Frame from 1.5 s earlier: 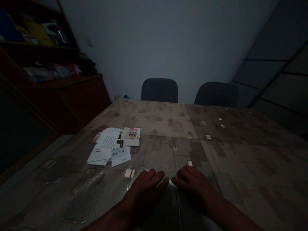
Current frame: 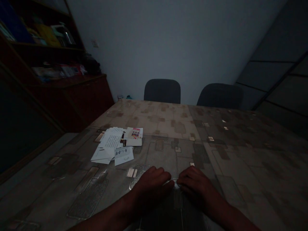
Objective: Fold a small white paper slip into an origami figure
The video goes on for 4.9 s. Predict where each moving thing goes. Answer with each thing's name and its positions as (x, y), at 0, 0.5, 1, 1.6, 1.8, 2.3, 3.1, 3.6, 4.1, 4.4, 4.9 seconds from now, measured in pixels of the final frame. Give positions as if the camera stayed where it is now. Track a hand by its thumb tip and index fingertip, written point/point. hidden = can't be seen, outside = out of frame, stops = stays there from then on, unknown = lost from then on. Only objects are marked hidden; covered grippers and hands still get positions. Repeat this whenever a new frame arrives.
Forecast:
small folded white paper slip: (176, 184) (175, 182) (171, 186) (170, 184) stops
left hand: (170, 184)/(169, 187) (168, 179)/(168, 185) (166, 189)/(162, 193) (164, 185)/(161, 193) (163, 186)/(161, 192) (165, 185)/(163, 193) (166, 187)/(164, 190) (165, 186)/(165, 189) (164, 185)/(165, 186) (164, 186)/(163, 192) (162, 191)/(163, 196)
right hand: (180, 186)/(177, 186) (178, 185)/(177, 182) (177, 188)/(175, 189) (176, 191)/(177, 193) (176, 187)/(177, 192) (175, 186)/(175, 191) (177, 184)/(178, 190) (175, 185)/(175, 191) (176, 182)/(176, 186) (177, 182)/(176, 181) (178, 183)/(176, 182)

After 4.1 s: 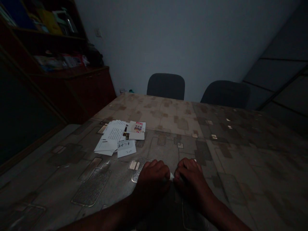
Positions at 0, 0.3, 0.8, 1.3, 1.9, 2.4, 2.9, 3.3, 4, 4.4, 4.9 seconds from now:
small folded white paper slip: (172, 176) (171, 175) (171, 176) (171, 177) (171, 176) (170, 176) (172, 170) (176, 175) (175, 172) (174, 168) (174, 169)
left hand: (165, 178)/(166, 180) (165, 180)/(165, 185) (164, 184)/(164, 189) (164, 184)/(166, 187) (163, 183)/(162, 184) (157, 179)/(165, 184) (167, 174)/(169, 177) (169, 173)/(173, 177) (169, 170)/(171, 176) (169, 167)/(169, 172) (170, 166)/(174, 157)
right hand: (178, 177)/(178, 180) (179, 177)/(177, 176) (180, 178)/(177, 176) (178, 177)/(176, 175) (179, 178)/(176, 176) (173, 179)/(171, 178) (174, 173)/(176, 178) (180, 171)/(178, 165) (180, 170)/(179, 171) (177, 169)/(178, 172) (178, 171)/(178, 175)

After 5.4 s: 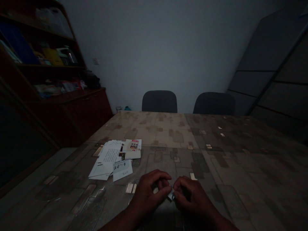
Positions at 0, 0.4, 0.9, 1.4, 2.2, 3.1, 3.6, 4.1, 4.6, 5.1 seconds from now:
small folded white paper slip: (171, 194) (170, 182) (171, 183) (172, 184) (173, 188) (174, 192) (172, 189) (171, 187) stops
left hand: (168, 187)/(170, 184) (165, 180)/(163, 183) (167, 186)/(168, 183) (169, 188)/(174, 187) (168, 180)/(173, 185) (175, 190)/(173, 196) (175, 188)/(169, 192) (170, 180)/(166, 187) (171, 184)/(168, 190) (172, 181)/(167, 185)
right hand: (175, 193)/(176, 196) (174, 189)/(175, 186) (175, 183)/(174, 186) (176, 182)/(175, 188) (177, 182)/(177, 190) (178, 184)/(178, 191) (176, 184)/(174, 182) (177, 184)/(176, 188) (175, 188)/(174, 183) (175, 185)/(174, 180)

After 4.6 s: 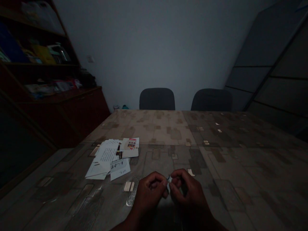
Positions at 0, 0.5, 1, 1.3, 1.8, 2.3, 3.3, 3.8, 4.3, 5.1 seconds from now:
left hand: (168, 181)/(166, 187) (169, 178)/(165, 182) (172, 181)/(168, 184) (171, 183)/(168, 186) (171, 184)/(167, 189) (171, 183)/(168, 181) (166, 179)/(168, 175) (164, 184)/(169, 175) (161, 179)/(165, 174) (161, 180)/(167, 179)
right hand: (173, 185)/(172, 180) (173, 182)/(171, 177) (176, 183)/(172, 185) (173, 183)/(172, 185) (175, 187)/(173, 189) (172, 182)/(170, 184) (172, 179)/(170, 178) (171, 178)/(171, 176) (168, 179)/(168, 177) (167, 180)/(167, 175)

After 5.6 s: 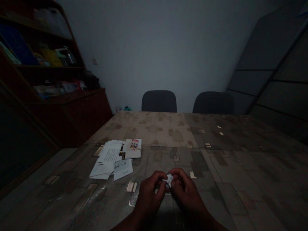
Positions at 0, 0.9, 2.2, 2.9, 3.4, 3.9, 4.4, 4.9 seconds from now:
small folded white paper slip: (168, 180) (169, 181) (171, 183) (170, 185) (172, 185) (176, 190) stops
left hand: (163, 182)/(168, 182) (169, 184)/(167, 175) (168, 189)/(167, 180) (169, 189)/(168, 178) (170, 191)/(168, 180) (166, 186)/(169, 181) (171, 192)/(171, 183) (171, 188)/(170, 185)
right hand: (168, 181)/(168, 176) (173, 181)/(171, 180) (173, 189)/(170, 181) (175, 189)/(172, 181) (175, 189)/(173, 184) (174, 192)/(176, 186) (177, 197)/(175, 189) (178, 195)/(174, 188)

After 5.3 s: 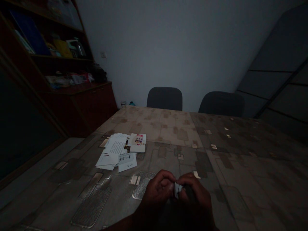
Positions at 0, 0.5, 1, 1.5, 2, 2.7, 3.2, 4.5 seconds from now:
left hand: (175, 185)/(174, 184) (180, 194)/(174, 185) (180, 194)/(175, 184) (181, 194)/(173, 182) (177, 192)/(175, 187) (178, 191)/(173, 186) (178, 188)/(174, 186) (177, 184)/(175, 180)
right hand: (182, 188)/(178, 187) (184, 187)/(179, 185) (181, 188)/(178, 185) (182, 184)/(179, 186) (180, 187)/(178, 186) (176, 188)/(175, 184) (178, 185)/(175, 186) (180, 180)/(179, 184)

